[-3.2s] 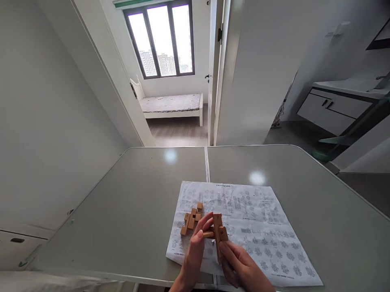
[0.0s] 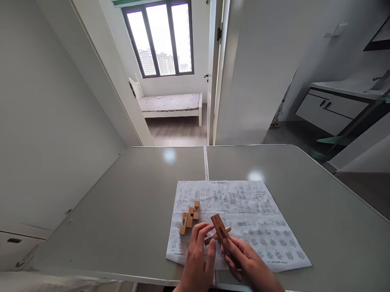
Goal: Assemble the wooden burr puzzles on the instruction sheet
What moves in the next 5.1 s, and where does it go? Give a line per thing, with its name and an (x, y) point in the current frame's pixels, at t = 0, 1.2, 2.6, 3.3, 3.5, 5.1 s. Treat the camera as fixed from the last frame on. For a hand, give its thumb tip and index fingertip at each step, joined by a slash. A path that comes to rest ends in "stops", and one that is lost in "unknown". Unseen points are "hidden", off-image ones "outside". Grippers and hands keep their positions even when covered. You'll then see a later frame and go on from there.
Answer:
reddish-brown wooden cross puzzle: (221, 232) (218, 233) (257, 192) stops
light notched wooden puzzle piece: (190, 217) (190, 217) (190, 217) (190, 217) (190, 217) (211, 222)
left hand: (212, 240)/(216, 230) (215, 251)/(214, 228) (192, 226)/(190, 214) (191, 226)/(186, 213) (186, 230)/(183, 219) unknown
right hand: (225, 239)/(222, 255) (220, 241)/(219, 255) (230, 227)/(229, 232) (229, 227)/(229, 232) (225, 227)/(225, 231) (213, 236)/(212, 213)

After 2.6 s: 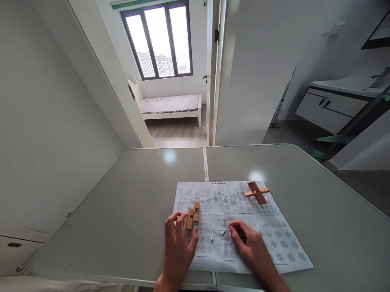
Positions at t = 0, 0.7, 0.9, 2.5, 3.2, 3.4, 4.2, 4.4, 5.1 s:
light notched wooden puzzle piece: (184, 225) (184, 228) (183, 230) hidden (197, 228) (197, 226) (191, 222) (191, 221) (198, 231)
light notched wooden puzzle piece: (190, 219) (190, 219) (190, 219) (211, 224) (200, 237) (204, 228) (202, 223) (208, 220) (206, 232)
light notched wooden puzzle piece: (197, 213) (197, 213) (197, 213) (197, 213) (197, 213) (197, 213) (182, 215) (186, 216) (196, 217)
right hand: (231, 228)/(229, 233) (229, 228)/(229, 234) (226, 229)/(225, 232) (213, 238)/(212, 214) (206, 245)/(203, 222) (205, 244)/(204, 219) (208, 229)/(203, 230) (213, 224)/(210, 218) (207, 235)/(196, 236)

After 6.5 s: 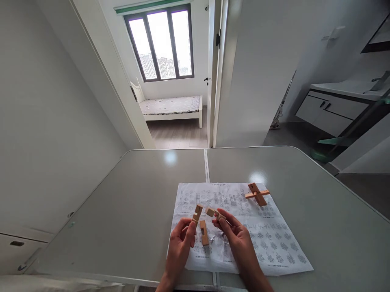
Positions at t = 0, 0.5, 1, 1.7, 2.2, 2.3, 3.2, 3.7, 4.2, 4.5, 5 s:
light notched wooden puzzle piece: (204, 233) (204, 233) (204, 233) hidden hidden hidden (205, 226) (205, 237) (212, 243) stops
light notched wooden puzzle piece: (214, 215) (210, 221) (204, 221) (209, 226) (210, 229) (209, 228) (197, 229) (206, 230) (209, 235) (211, 233) (217, 234)
light notched wooden puzzle piece: (197, 215) (202, 221) (198, 224) (198, 225) (199, 226) (197, 225) (192, 219) (201, 231) (204, 238) (204, 237) (211, 237)
left hand: (194, 223)/(196, 232) (203, 227)/(201, 237) (203, 228)/(203, 235) (202, 230)/(204, 237) (203, 231)/(202, 243) (202, 229)/(200, 241) (187, 219)/(192, 214) (198, 229)/(201, 225) (200, 233)/(205, 228) (200, 235)/(205, 226) (212, 250)/(211, 225)
right hand: (220, 219)/(216, 212) (211, 230)/(213, 224) (210, 235)/(206, 235) (204, 237)/(203, 240) (203, 238)/(205, 245) (201, 239)/(204, 244) (208, 230)/(207, 222) (211, 236)/(202, 232) (209, 251)/(204, 239) (209, 243)/(206, 233) (205, 246)/(206, 234)

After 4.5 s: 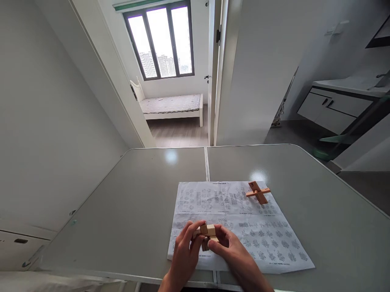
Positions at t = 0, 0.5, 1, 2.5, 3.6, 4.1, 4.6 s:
light notched wooden puzzle piece: (212, 238) (213, 238) (205, 238) (249, 199) stops
light notched wooden puzzle piece: (211, 231) (217, 232) (208, 231) (249, 198) stops
light notched wooden puzzle piece: (204, 235) (211, 235) (205, 235) (250, 200) stops
left hand: (201, 234)/(206, 225) (213, 248)/(211, 224) (212, 253)/(205, 223) (209, 233)/(211, 229) (211, 235)/(214, 237) stops
right hand: (209, 242)/(206, 232) (205, 244)/(207, 232) (213, 237)/(209, 233) (217, 232)/(215, 238) (212, 239)/(208, 243) stops

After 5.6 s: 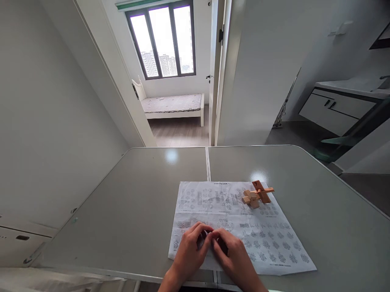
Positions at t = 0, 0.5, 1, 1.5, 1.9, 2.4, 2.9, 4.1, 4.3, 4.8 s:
reddish-brown wooden cross puzzle: (261, 191) (261, 191) (261, 191) (261, 191) (261, 191) (261, 191) (259, 190) (228, 208) (206, 233) (211, 244)
left hand: (213, 234)/(215, 237) (213, 235)/(215, 237) (213, 234)/(216, 237) (212, 235)/(215, 236) (211, 235)/(214, 236) (211, 235)/(214, 236) (211, 235)/(214, 236) (212, 237)/(206, 218) (214, 243)/(205, 215) (213, 239)/(216, 235)
right hand: (213, 239)/(209, 243) (213, 239)/(209, 243) (212, 238)/(209, 242) (221, 226)/(219, 228) (246, 194)/(254, 182) (235, 193)/(244, 178) (252, 186)/(257, 177) (237, 204)/(235, 201) (214, 226)/(210, 225) (214, 237)/(210, 237)

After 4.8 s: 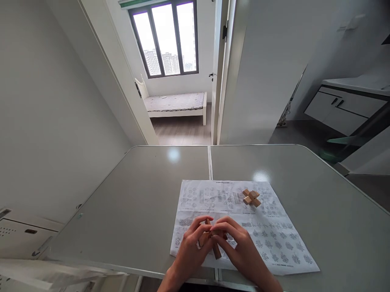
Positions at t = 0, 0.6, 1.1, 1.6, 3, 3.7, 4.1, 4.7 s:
reddish-brown wooden cross puzzle: (213, 241) (211, 238) (212, 238) (211, 239) (208, 228) (207, 238) (204, 238) (199, 239)
left hand: (214, 236)/(218, 233) (221, 262)/(211, 219) (221, 262)/(211, 218) (223, 265)/(212, 220) (211, 255)/(205, 218) (208, 269)/(207, 220) (201, 271)/(197, 223) (197, 270)/(193, 225)
right hand: (215, 235)/(211, 235) (222, 232)/(218, 234) (223, 234)/(223, 236) (223, 236)/(224, 240) (216, 234)/(211, 235) (217, 245)/(212, 248) (214, 242)/(211, 248) (211, 243)/(207, 247)

